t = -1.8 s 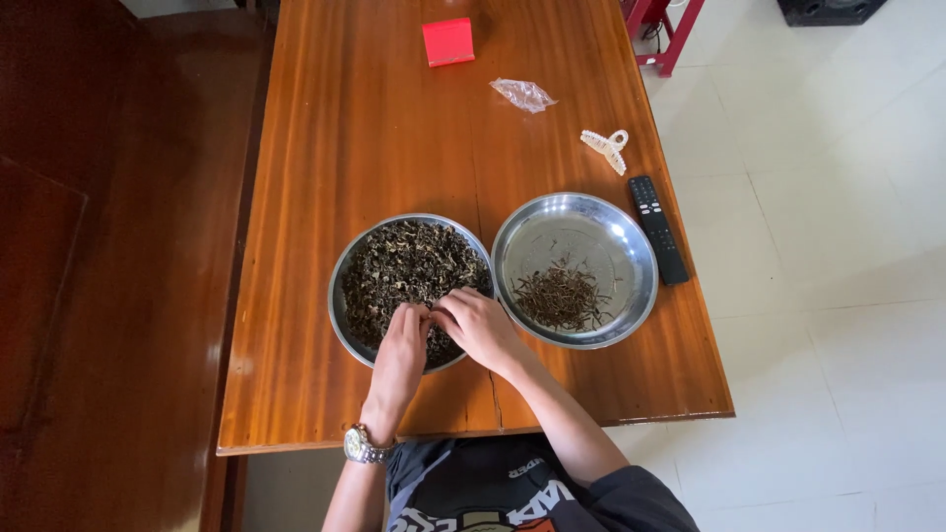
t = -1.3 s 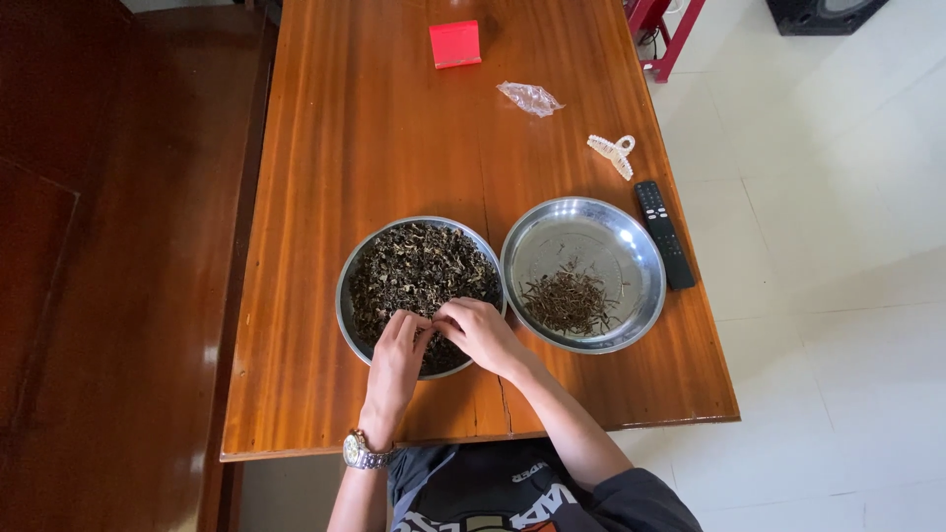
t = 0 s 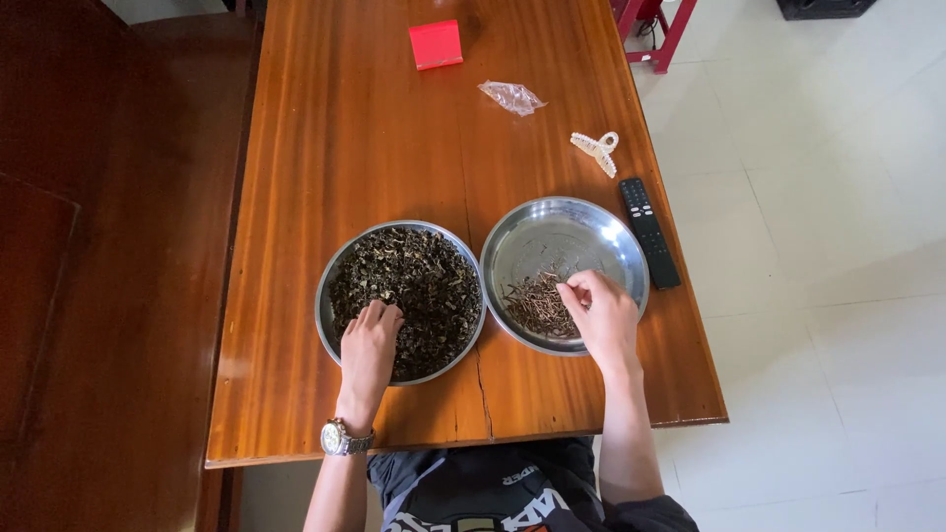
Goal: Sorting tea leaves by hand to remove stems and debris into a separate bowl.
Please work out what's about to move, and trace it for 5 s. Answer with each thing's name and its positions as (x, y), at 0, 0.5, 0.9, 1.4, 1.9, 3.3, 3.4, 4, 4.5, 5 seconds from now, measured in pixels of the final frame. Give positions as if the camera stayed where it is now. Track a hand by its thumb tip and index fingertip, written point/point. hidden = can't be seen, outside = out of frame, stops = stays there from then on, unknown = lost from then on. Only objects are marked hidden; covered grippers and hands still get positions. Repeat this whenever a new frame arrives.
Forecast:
thin brown tea stem: hidden (409, 326) (429, 330) (440, 337) (549, 284) hidden hidden hidden hidden hidden
left hand: (401, 322)/(396, 322) (410, 329)/(397, 332) (432, 339)/(414, 337) (436, 341)/(422, 331) (400, 330)/(400, 319) (407, 322)/(401, 323) (410, 324)/(403, 325) (410, 328)/(409, 326) stops
right hand: (559, 287)/(569, 292) (499, 298)/(505, 299) (430, 325)/(438, 325) (443, 327)/(448, 333) (547, 288)/(546, 287) (451, 311)/(450, 309) (433, 315)/(434, 312) (412, 320)/(418, 323) stops

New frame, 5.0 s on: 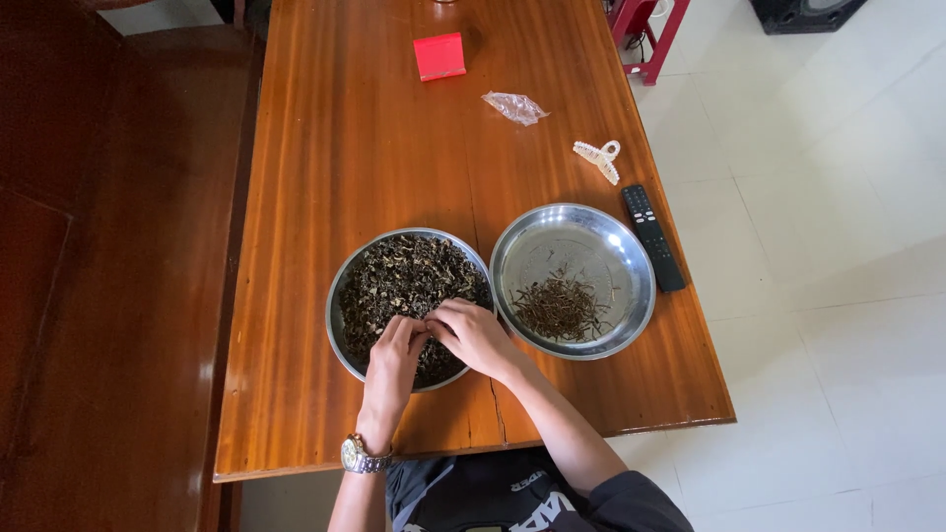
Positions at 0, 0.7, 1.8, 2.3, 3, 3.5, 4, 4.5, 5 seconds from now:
left hand: (430, 334)/(425, 334) (427, 333)/(421, 334) (416, 336)/(412, 315) (419, 331)/(411, 327) (415, 344)/(404, 335) (412, 337)/(404, 340) (416, 340)/(404, 340) (415, 338)/(405, 340) (417, 328)/(404, 323)
right hand: (430, 323)/(430, 326) (432, 324)/(435, 326) (433, 326)/(433, 316) (434, 321)/(431, 306) (442, 327)/(436, 308) (449, 312)/(442, 298) (431, 275)/(428, 269) (429, 278)/(433, 278) (420, 307)/(422, 310)

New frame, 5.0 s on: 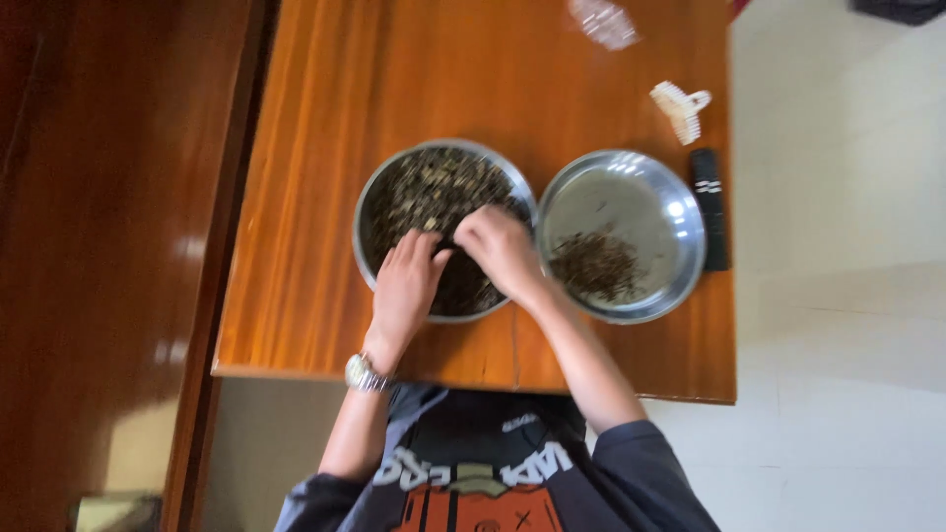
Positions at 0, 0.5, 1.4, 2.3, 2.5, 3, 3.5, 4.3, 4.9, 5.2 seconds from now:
left hand: (452, 253)/(438, 245) (445, 245)/(445, 249) (445, 246)/(447, 246) (449, 252)/(449, 251) (451, 250)/(451, 252) (448, 251)/(452, 254) (448, 251)/(450, 254) (454, 250)/(456, 249) (451, 251)/(449, 259) (453, 251)/(452, 259)
right hand: (458, 230)/(460, 235) (453, 241)/(455, 243) (452, 247)/(453, 245) (456, 249)/(455, 248) (458, 247)/(457, 247) (458, 249)/(458, 250) stops

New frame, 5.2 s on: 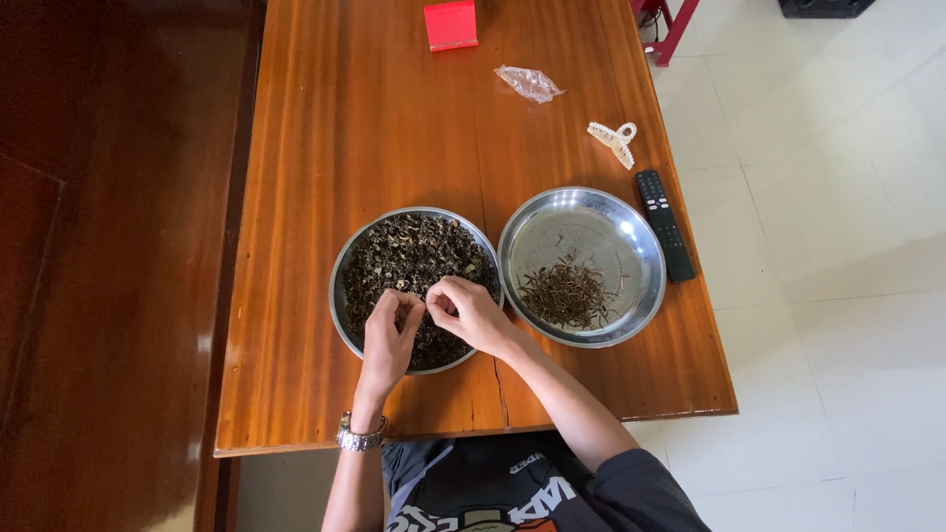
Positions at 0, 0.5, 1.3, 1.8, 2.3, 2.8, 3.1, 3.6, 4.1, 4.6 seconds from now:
thin brown tea stem: (427, 304) (555, 297) hidden hidden hidden hidden hidden hidden hidden hidden
left hand: (421, 305)/(421, 313) (448, 281)/(432, 249) (473, 267)/(454, 239) (429, 249)/(404, 230) (422, 278)/(414, 259) (418, 281)/(418, 277) (425, 281)/(417, 277) (430, 295)/(421, 267) (396, 269)/(402, 254) (434, 287)/(439, 281)
right hand: (430, 305)/(431, 307) (554, 287)/(554, 286) (579, 283)/(584, 288) (590, 279)/(585, 281) (582, 281)/(580, 282) (578, 283)/(576, 285) (574, 284)/(572, 286) (566, 290)/(567, 291) stops

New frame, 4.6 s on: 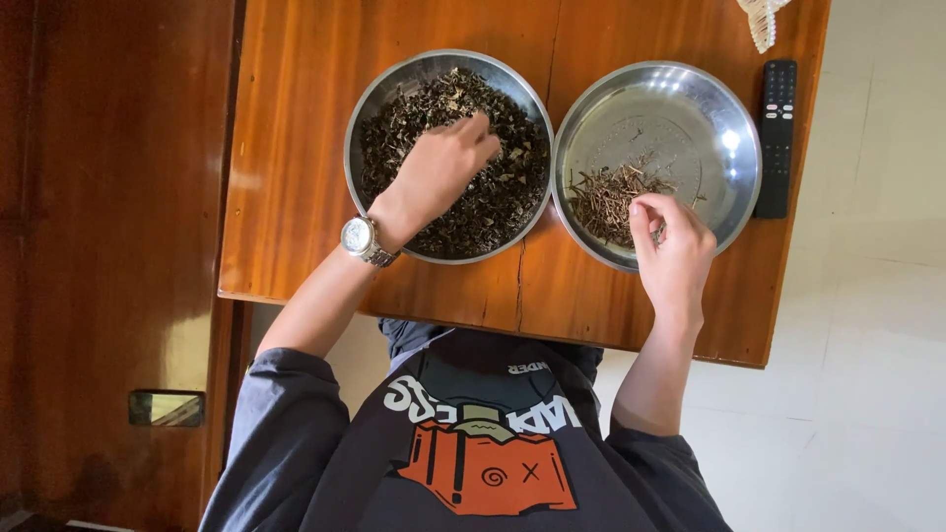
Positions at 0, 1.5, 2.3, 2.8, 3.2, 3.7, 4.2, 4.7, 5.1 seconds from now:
left hand: (480, 161)/(487, 155) (481, 197)/(474, 200) (495, 227)/(482, 202) (488, 222)/(482, 209) (483, 209)/(474, 206) (473, 199)/(458, 201) (462, 221)/(451, 202) (459, 215)/(455, 201) (459, 208)/(462, 199)
right hand: (637, 203)/(637, 203) (513, 191)/(511, 188) (501, 198)/(504, 177) (504, 191)/(499, 181) (497, 192)/(500, 189) (486, 186)/(495, 188) (506, 200)/(510, 183) (501, 194)/(502, 188) (499, 186)/(497, 181)

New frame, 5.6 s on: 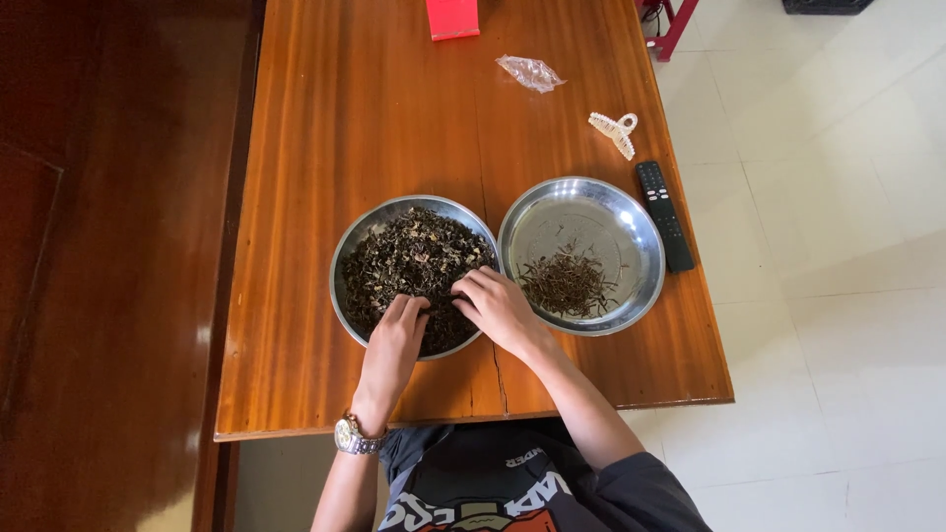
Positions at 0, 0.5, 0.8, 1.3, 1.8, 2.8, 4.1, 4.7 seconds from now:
left hand: (424, 316)/(427, 306) (401, 317)/(402, 320) (358, 288)/(361, 283) (363, 280)/(369, 278) (386, 280)/(388, 265) (392, 285)/(387, 276) (435, 330)/(424, 328) (367, 262)/(380, 251)
right hand: (457, 299)/(456, 295) (471, 307)/(478, 310) stops

